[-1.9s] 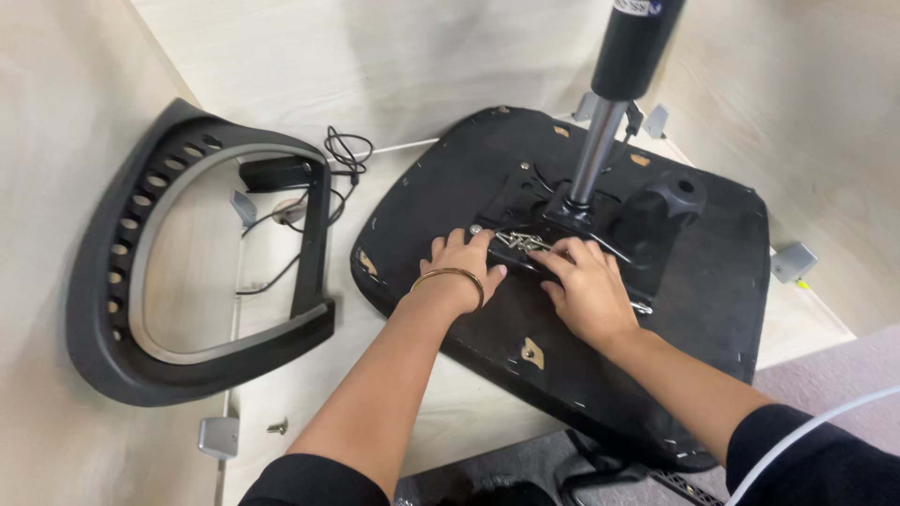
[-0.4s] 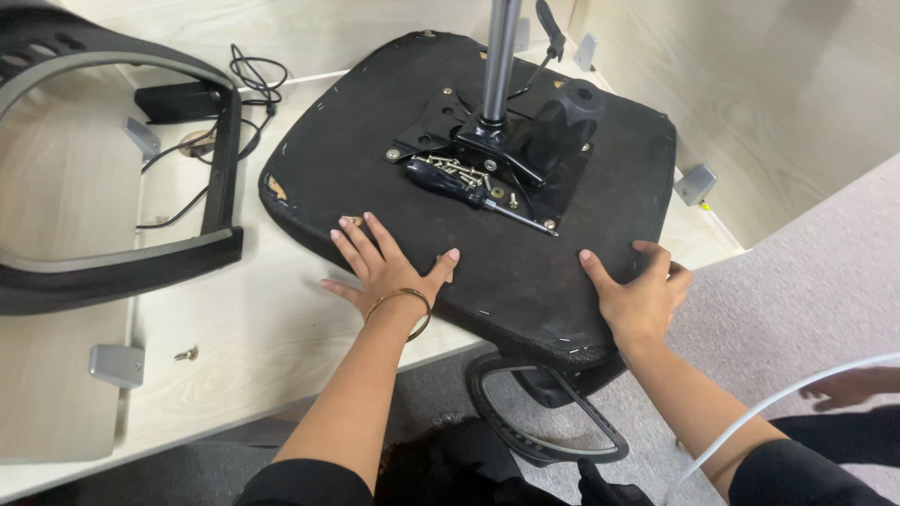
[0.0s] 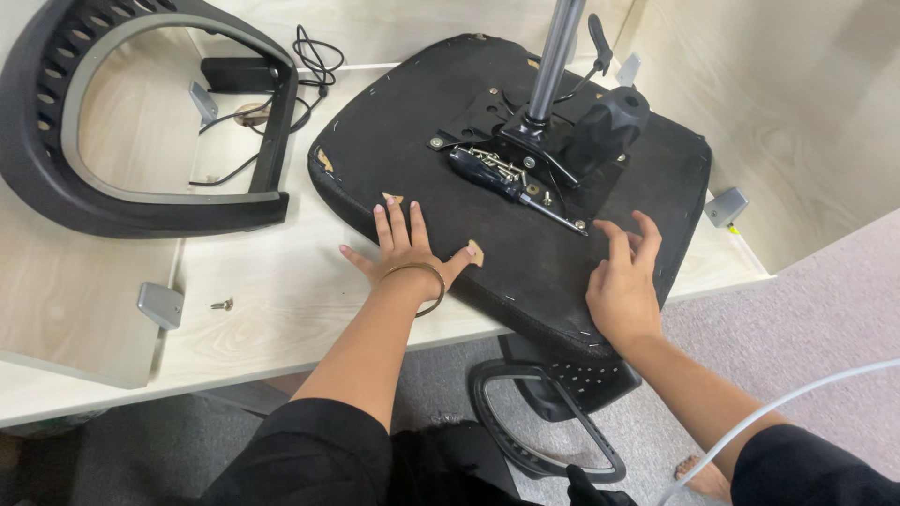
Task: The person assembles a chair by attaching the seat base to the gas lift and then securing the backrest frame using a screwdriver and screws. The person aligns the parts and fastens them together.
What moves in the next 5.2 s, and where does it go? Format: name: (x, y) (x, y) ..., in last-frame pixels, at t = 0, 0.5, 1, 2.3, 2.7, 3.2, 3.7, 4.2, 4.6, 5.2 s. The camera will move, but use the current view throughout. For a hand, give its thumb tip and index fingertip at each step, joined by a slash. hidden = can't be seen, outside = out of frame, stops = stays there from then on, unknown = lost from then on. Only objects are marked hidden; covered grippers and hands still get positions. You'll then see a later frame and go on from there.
black perforated chair backrest: (574, 385) (574, 385) (574, 385) (574, 385) (574, 385) (538, 327) (548, 331) (549, 357) (522, 411) (492, 413)
left hand: (479, 249)/(412, 203) (479, 265)/(415, 211) (523, 292)/(499, 321) (610, 350)/(598, 351) (588, 365)/(579, 332) (579, 359)/(573, 331) (543, 349)/(534, 326) (530, 375)/(531, 321) (494, 425)/(506, 401) (475, 438)/(479, 391)
right hand: (604, 267)/(598, 222) (592, 272)/(617, 235) (614, 266)/(669, 250) (610, 368)/(639, 357) (620, 400)/(648, 367) (591, 399)/(603, 347) (598, 389)/(620, 349) (589, 358)/(599, 340) (561, 419)/(543, 401) (557, 414)/(543, 403)

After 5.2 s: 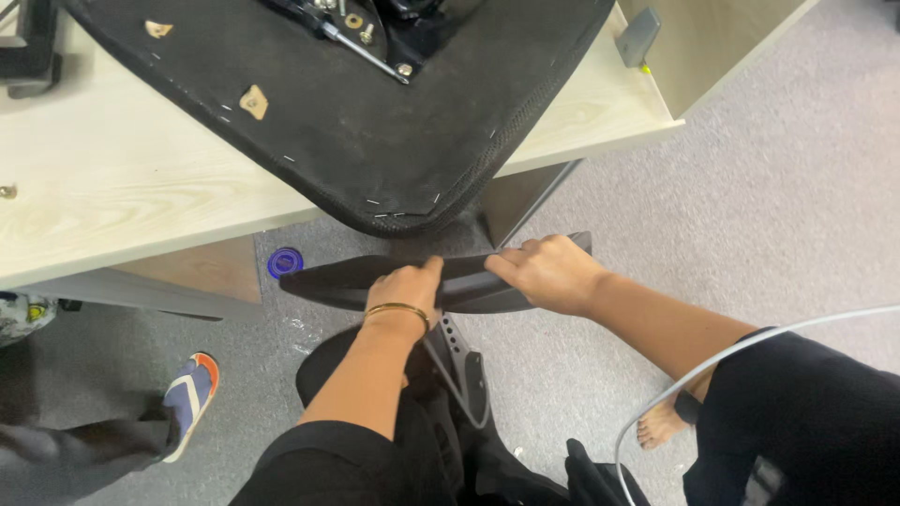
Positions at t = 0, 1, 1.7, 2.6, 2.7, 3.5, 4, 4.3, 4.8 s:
black perforated chair backrest: (450, 284) (327, 333) (351, 339) (419, 331) (404, 330) (444, 376) (515, 346) (571, 327) (630, 296)
left hand: (438, 312)/(439, 267) (155, 359)/(177, 314) (204, 253)/(244, 228) (249, 354)/(236, 314) (246, 347)/(208, 334) (399, 356)/(362, 352) (471, 390)/(396, 363) (523, 448)/(451, 374) (537, 459)/(541, 438)
right hand: (520, 277)/(504, 268) (466, 326)/(509, 261) (529, 349)/(552, 342) (534, 350)/(538, 313) (500, 342)/(507, 311) (541, 324)/(572, 311) (631, 370)/(600, 420) (697, 378)/(668, 411) (785, 353)/(707, 355)

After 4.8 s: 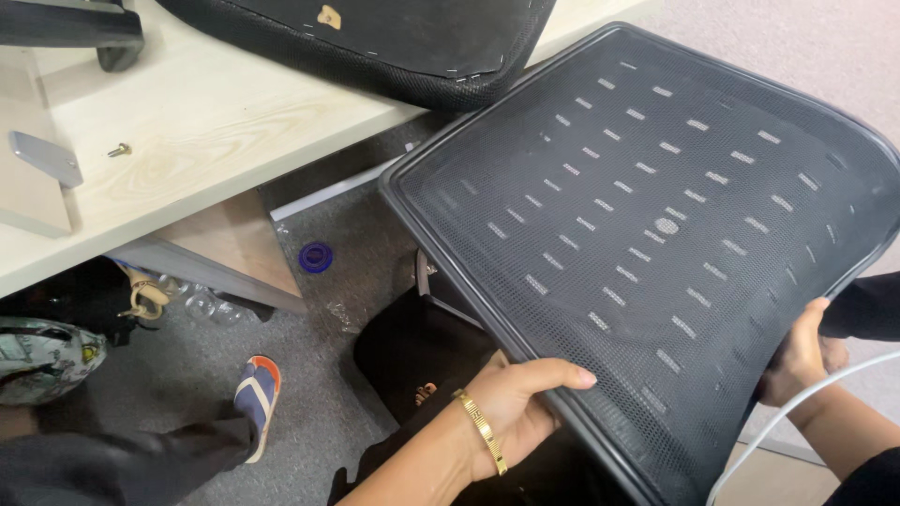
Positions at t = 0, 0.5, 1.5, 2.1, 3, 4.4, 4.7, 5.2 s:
black perforated chair backrest: (654, 239) (673, 248) (545, 294) (656, 293) (562, 321) (519, 322) (493, 355) (573, 353)
left hand: (582, 372)/(583, 358) (625, 376)/(633, 359) (571, 166)/(573, 189) (519, 335)/(487, 350) (404, 241)/(391, 252) (388, 253)/(353, 258) (397, 270)/(371, 283) (454, 56)/(463, 95)
right hand: (820, 291)/(740, 312) (834, 323)/(765, 337) (648, 388)/(682, 371) (839, 315)/(867, 322) (798, 362)/(789, 376) (700, 351)/(696, 368) (649, 385)/(641, 394) (681, 394)/(696, 395)

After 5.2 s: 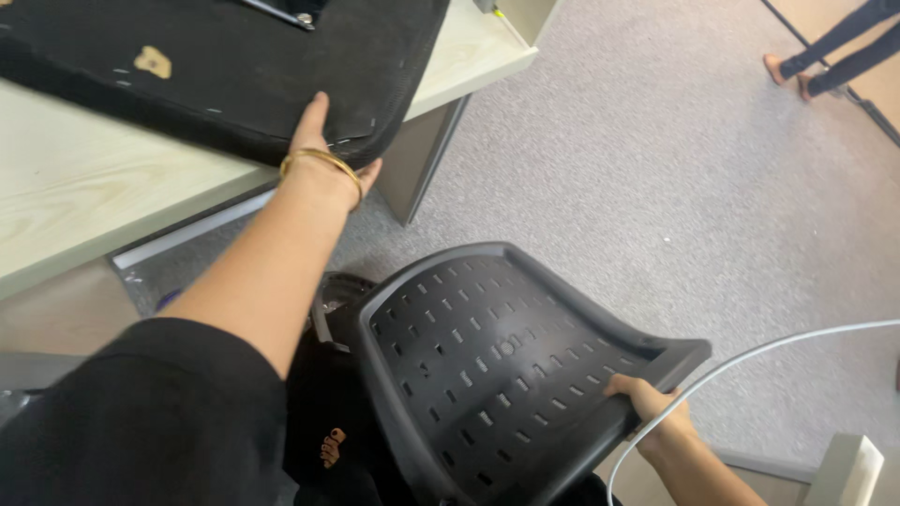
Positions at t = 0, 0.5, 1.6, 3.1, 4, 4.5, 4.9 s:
black chair seat with gas lift: (218, 49) (218, 49) outside outside outside outside outside
black perforated chair backrest: (506, 372) (611, 327) (406, 195) (443, 146) (427, 133) (452, 100) (452, 100)
left hand: (316, 84)/(335, 125) (289, 10)/(304, 54) (292, 70)/(323, 115) (323, 60)/(334, 105) (283, 113)/(297, 153) (193, 108)/(239, 160) (160, 66)/(167, 135)
right hand: (611, 386)/(623, 381) (777, 410)/(774, 414) (495, 141)/(489, 147) (513, 78)/(487, 110) (461, 9)/(468, 35) outside outside

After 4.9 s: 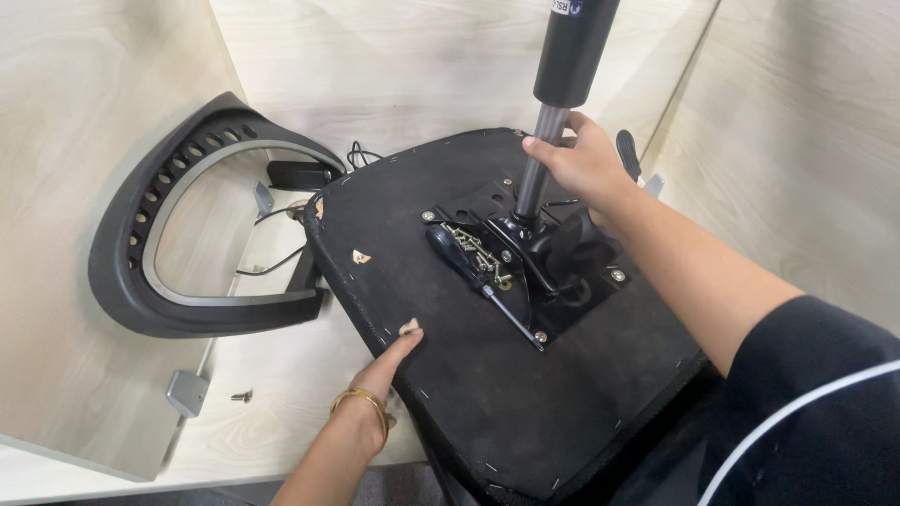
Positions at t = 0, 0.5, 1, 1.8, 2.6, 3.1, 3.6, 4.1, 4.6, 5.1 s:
black chair seat with gas lift: (520, 281) (519, 272) (535, 272) (527, 270) (523, 278) (527, 287) (521, 280) (497, 263) (503, 272) (529, 262)
black perforated chair backrest: (675, 450) (675, 450) (711, 456) (727, 422) (775, 375) (829, 232) stops
left hand: (418, 334)/(399, 360) (405, 306)/(405, 331) (583, 161)/(526, 106) (561, 95)/(537, 103) (540, 98)/(536, 97) (562, 124)/(542, 123) (573, 131)/(555, 108) (546, 123)/(540, 109) (503, 87)/(506, 95) (511, 68)/(519, 75)
right hand: (525, 144)/(545, 123) (585, 200)/(610, 147) (780, 360)/(848, 396) (770, 328)/(781, 338) (793, 266)/(768, 290) (657, 292)/(670, 265) (549, 120)/(577, 55) (505, 62)/(544, 52) (472, 92)/(521, 25) (488, 84)/(539, 14)

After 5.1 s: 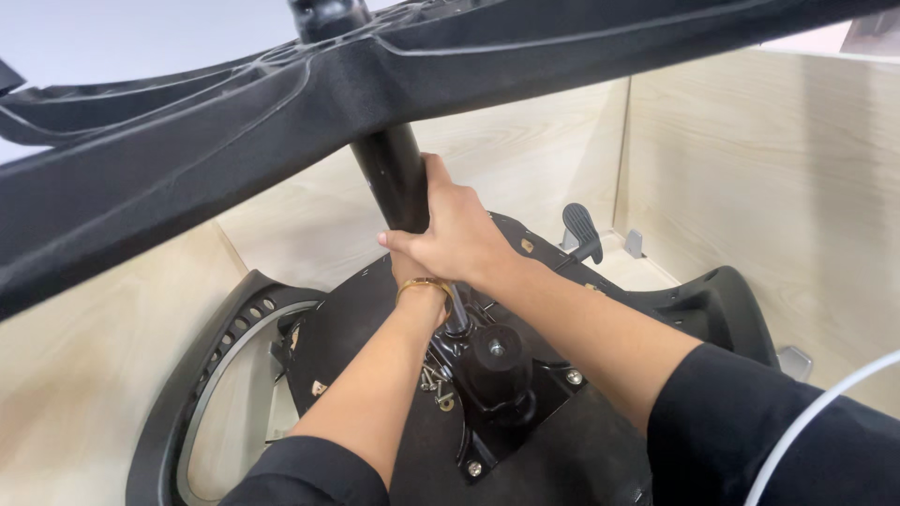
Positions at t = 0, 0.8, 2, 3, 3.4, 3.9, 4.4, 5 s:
black chair seat with gas lift: (478, 379) (480, 376) (480, 364) (485, 354) (479, 365) (486, 365) (487, 360) (494, 364)
black perforated chair backrest: (710, 312) (710, 312) (710, 312) (695, 335) (707, 362) stops
left hand: (413, 204)/(427, 201) (470, 238)/(460, 245) (488, 233)/(477, 235) (488, 231)/(475, 234) (484, 233)/(474, 235) (498, 225)/(461, 227) (341, 399)/(302, 394) (338, 401)/(316, 386)
right hand: (386, 239)/(417, 167) (652, 257)/(667, 252) (645, 332)/(681, 366) (665, 271)/(701, 254) (639, 294)/(651, 267) (627, 359)/(669, 338) (641, 362)/(678, 333) (635, 356)/(681, 335)

